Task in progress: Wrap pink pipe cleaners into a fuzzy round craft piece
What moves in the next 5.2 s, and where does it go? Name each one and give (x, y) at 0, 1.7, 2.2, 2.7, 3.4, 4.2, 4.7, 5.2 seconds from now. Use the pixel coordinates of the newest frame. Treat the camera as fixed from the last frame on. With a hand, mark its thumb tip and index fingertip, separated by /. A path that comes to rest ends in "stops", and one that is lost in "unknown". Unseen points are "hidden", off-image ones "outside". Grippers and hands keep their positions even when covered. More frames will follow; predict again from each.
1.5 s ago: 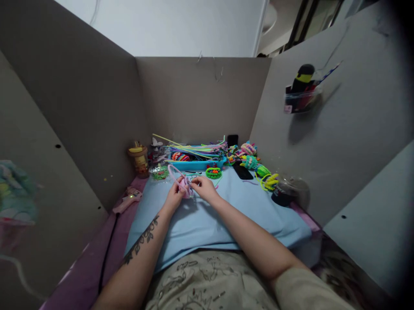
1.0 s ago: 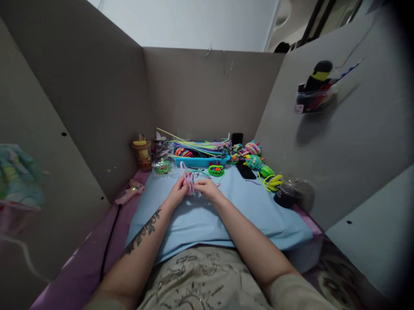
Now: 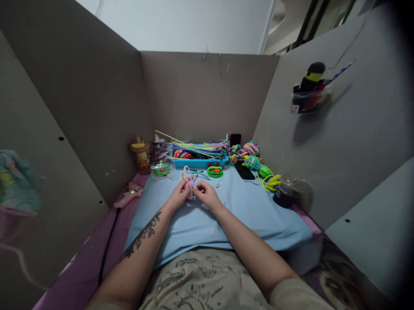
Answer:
pink fuzzy pipe cleaner craft piece: (190, 187) (186, 184) (189, 184) (189, 185) (188, 186) (179, 180) (186, 185) (188, 184)
right hand: (192, 189)/(195, 190) (191, 188)/(189, 188) (194, 184)/(196, 182) (195, 184)/(196, 186) (194, 186)/(193, 188) (185, 207)/(181, 211) (192, 193)/(188, 182) (194, 188)/(193, 186)

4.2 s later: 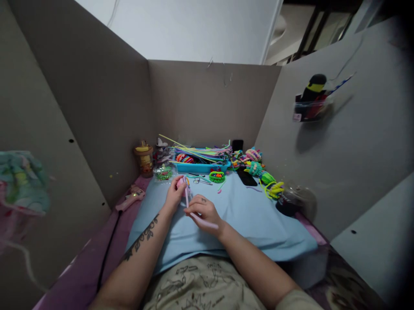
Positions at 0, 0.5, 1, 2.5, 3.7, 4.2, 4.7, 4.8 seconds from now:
pink fuzzy pipe cleaner craft piece: (182, 184) (188, 189) (190, 188) (194, 191) (201, 188) stops
right hand: (187, 211)/(183, 215) (195, 197)/(190, 186) (197, 193)/(195, 190) (199, 190)/(203, 194) (204, 187)/(208, 191) stops

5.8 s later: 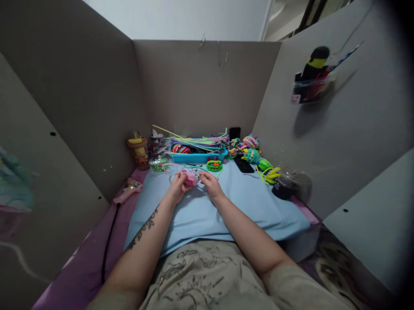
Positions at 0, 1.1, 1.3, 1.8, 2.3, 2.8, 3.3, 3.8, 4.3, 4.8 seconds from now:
left hand: (188, 172)/(187, 172) (198, 184)/(193, 168) (198, 184)/(193, 168) (201, 188)/(197, 171) (200, 189)/(196, 173) stops
right hand: (200, 175)/(197, 175) (198, 178)/(199, 181) (198, 179)/(199, 181) (196, 181)/(198, 183) (198, 182)/(200, 185) (199, 182)/(199, 184) (198, 181)/(197, 181) (198, 180)/(198, 179) (200, 181)/(199, 185) (199, 180)/(199, 183)

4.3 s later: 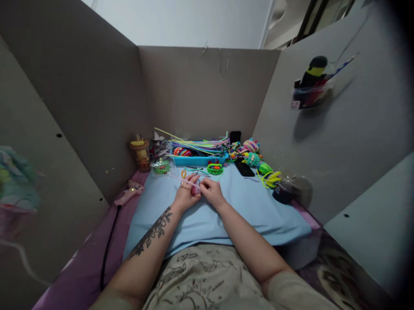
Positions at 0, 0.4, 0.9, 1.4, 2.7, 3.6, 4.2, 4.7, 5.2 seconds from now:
pink fuzzy pipe cleaner craft piece: (195, 189) (196, 188) (189, 182) (190, 182) (191, 181) (192, 182) (192, 181) (194, 182) (195, 182)
left hand: (198, 194)/(200, 176) (199, 193)/(200, 176) (197, 185)/(190, 171) unknown
right hand: (201, 185)/(200, 188) (201, 184)/(200, 187) (199, 183)/(197, 183) (198, 184)/(196, 181) (199, 182)/(200, 185) (200, 182)/(201, 185) (201, 182)/(201, 184) (202, 182)/(200, 177) (198, 182)/(199, 183)

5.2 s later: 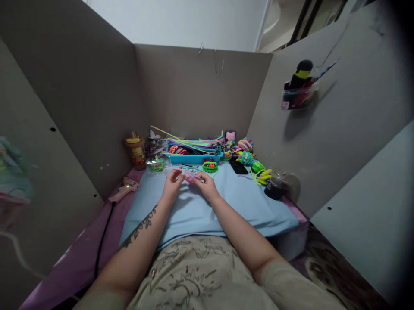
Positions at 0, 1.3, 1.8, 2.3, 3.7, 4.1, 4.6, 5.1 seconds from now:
left hand: (185, 175)/(183, 170) (184, 175)/(184, 177) (184, 175)/(183, 178) stops

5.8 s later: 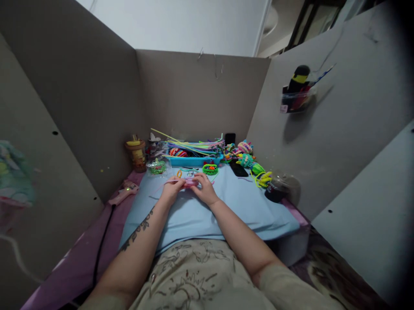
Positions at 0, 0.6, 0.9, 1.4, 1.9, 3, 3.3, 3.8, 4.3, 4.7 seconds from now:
left hand: (187, 179)/(182, 183) (187, 181)/(183, 184) (187, 180)/(182, 183) (188, 181)/(184, 183) (188, 181)/(183, 183) (187, 181)/(181, 180) (187, 180)/(180, 178) (188, 181)/(183, 179) (187, 179)/(186, 176) (185, 176)/(185, 173)
right hand: (192, 187)/(191, 181) (191, 187)/(188, 183) (195, 183)/(193, 178) (196, 180)/(197, 183) (196, 180)/(197, 183) (193, 186)/(192, 182) (194, 185)/(193, 178) (195, 182)/(196, 184) (194, 181)/(195, 183) (191, 186)/(192, 186)

